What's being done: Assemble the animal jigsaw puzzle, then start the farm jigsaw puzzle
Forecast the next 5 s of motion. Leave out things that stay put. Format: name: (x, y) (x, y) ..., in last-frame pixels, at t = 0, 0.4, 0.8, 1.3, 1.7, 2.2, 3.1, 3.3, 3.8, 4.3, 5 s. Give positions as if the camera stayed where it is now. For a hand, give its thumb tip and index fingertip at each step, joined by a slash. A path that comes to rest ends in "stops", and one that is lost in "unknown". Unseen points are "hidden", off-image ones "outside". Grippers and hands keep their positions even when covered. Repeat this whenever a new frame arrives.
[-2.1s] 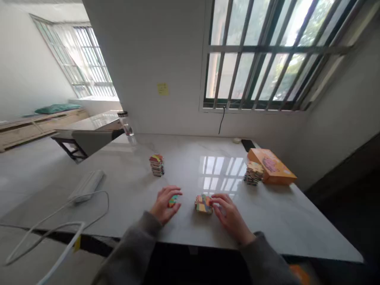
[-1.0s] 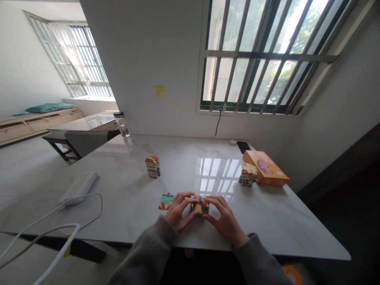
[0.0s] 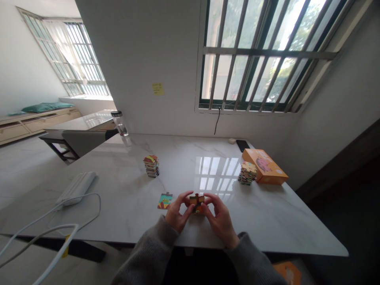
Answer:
orange and brown puzzle piece: (197, 202) (199, 203) (199, 199) (184, 177) stops
green and cream puzzle piece: hidden hidden hidden (199, 203) (199, 203) (198, 202) (200, 206) (199, 205) (201, 205) (200, 202) (182, 169)
left hand: (193, 204)/(193, 192) (197, 212)/(197, 193) (195, 210)/(197, 197) (182, 182)/(182, 177) (180, 182)/(182, 177) (193, 209)/(196, 198) (193, 214)/(197, 198) (195, 213)/(196, 197) (190, 200)/(194, 195) (196, 213)/(197, 194) (179, 175)/(178, 165)
right hand: (204, 205)/(204, 195) (206, 202)/(203, 194) (210, 199)/(207, 191) (211, 200)/(208, 192) (211, 201)/(207, 193) (203, 207)/(199, 204) (200, 214)/(198, 202) (200, 213)/(200, 202) (204, 205)/(204, 198) (206, 202)/(209, 202) (214, 200)/(210, 200)

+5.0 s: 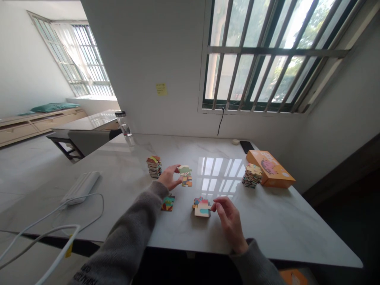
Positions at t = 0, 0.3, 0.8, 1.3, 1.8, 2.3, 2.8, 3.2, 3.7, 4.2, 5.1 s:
teal and orange puzzle piece: (168, 203) (168, 203) (168, 203) (168, 203) (169, 203) (170, 203) (174, 198) stops
left hand: (181, 176)/(181, 166) (181, 174)/(180, 167) (183, 176)/(187, 173) (183, 179)/(186, 172) (185, 187)/(188, 181) (163, 208)/(168, 201) (176, 199)/(178, 188) (197, 218)/(202, 203) (195, 216)/(202, 212) (194, 212)/(200, 207) (189, 203)/(193, 198)
right hand: (218, 203)/(214, 203) (214, 207)/(210, 207) (210, 211)/(206, 210) (214, 207)/(210, 207) (213, 208)/(209, 207) (213, 208)/(208, 207) (206, 210)/(204, 203) (202, 215)/(201, 200) (204, 216)/(206, 201) (208, 208)/(206, 204) (204, 216)/(200, 205)

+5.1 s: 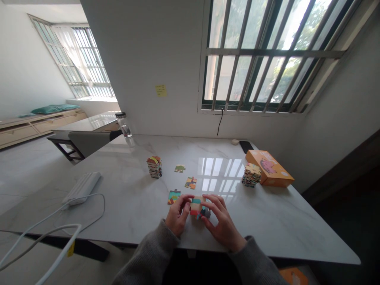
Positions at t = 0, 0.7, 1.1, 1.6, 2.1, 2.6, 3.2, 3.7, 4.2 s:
cream, pink and teal puzzle piece: (197, 206) (198, 174) (198, 170) stops
gray, yellow and blue puzzle piece: (205, 211) (205, 211) (203, 206) (204, 208) (197, 181) (197, 175) (196, 178) (197, 176) (197, 174)
left hand: (189, 202)/(193, 198) (192, 206)/(197, 205) (193, 209)/(198, 206) (197, 217)/(203, 207) (192, 190)/(198, 183) (192, 180)/(195, 176) (191, 187)/(194, 172) (188, 184)/(192, 170) (168, 193)/(170, 187)
right hand: (204, 216)/(200, 204) (202, 175)/(199, 171) (204, 171)/(200, 166) (210, 175)/(208, 165) (205, 175)/(199, 175) (199, 179)/(201, 182) (202, 184)/(201, 169) (202, 184)/(199, 172) (201, 181)/(200, 173)

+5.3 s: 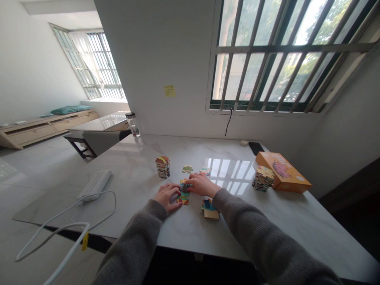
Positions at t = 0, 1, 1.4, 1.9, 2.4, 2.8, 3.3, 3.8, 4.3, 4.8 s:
orange and brown puzzle piece: hidden (198, 184) (204, 185) stops
blue and cream puzzle piece: (210, 208) (210, 208) (210, 208) (211, 209) (210, 208) (209, 196) (209, 184) (208, 181) (207, 185) (199, 200)
left hand: (180, 203)/(181, 195) (188, 203)/(192, 190) (184, 203)/(189, 190) (210, 220)/(213, 205) (210, 215)/(211, 203) (209, 204)/(207, 189) (207, 185)/(206, 175) (209, 187)/(207, 181) (205, 181)/(202, 183) (201, 178)/(199, 181)
right hand: (187, 190)/(185, 185) (201, 190)/(198, 185) (210, 189)/(204, 184) (214, 188)/(209, 182) (215, 188)/(209, 181) (214, 183)/(210, 182) (215, 178)/(214, 187) (213, 180)/(213, 181) (212, 181)/(215, 185) (208, 186)/(209, 185)

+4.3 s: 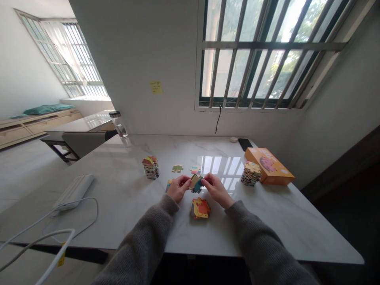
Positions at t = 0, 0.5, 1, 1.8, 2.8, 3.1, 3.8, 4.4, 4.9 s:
blue and cream puzzle piece: (196, 184) (189, 199) (189, 199) (188, 202) (186, 196) (186, 195) (196, 182) (209, 176) (204, 168)
green and teal puzzle piece: hidden (193, 180) (198, 178) (208, 182) stops
left hand: (194, 180)/(192, 182) (190, 177)/(189, 180) (191, 183)/(190, 175) (183, 199)/(185, 188) (179, 201)/(184, 189) (184, 202)/(186, 187) (191, 187)/(193, 180) (197, 179)/(200, 173) (199, 180)/(201, 173)
right hand: (201, 179)/(204, 183) (197, 184)/(199, 183) (203, 178)/(203, 183) (207, 181)/(206, 182) (209, 180)/(206, 180) (209, 180)/(205, 180) (201, 188)/(196, 175) (209, 181)/(207, 174) (206, 173)/(203, 167)

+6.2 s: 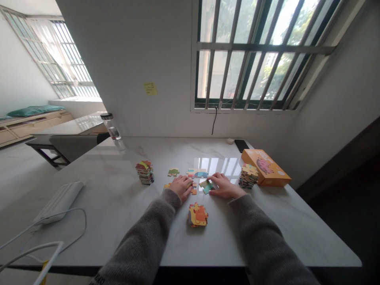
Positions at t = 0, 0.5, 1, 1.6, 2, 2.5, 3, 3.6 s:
green and teal puzzle piece: (207, 186) (207, 187) (200, 185) (185, 177) (185, 180) (189, 173) (181, 172) (181, 173)
left hand: (191, 187)/(193, 183) (192, 192)/(194, 185) (196, 194)/(199, 177) (180, 185)/(182, 172) (182, 187)/(184, 175) (176, 181)/(179, 169) (174, 182)/(177, 175) (175, 184)/(178, 175)
right hand: (212, 193)/(207, 181) (210, 193)/(211, 183) (203, 183)/(203, 179) (199, 184)/(195, 174) (191, 187)/(187, 179) (192, 181)/(188, 174) (185, 177)/(181, 175) (187, 177)/(181, 176)

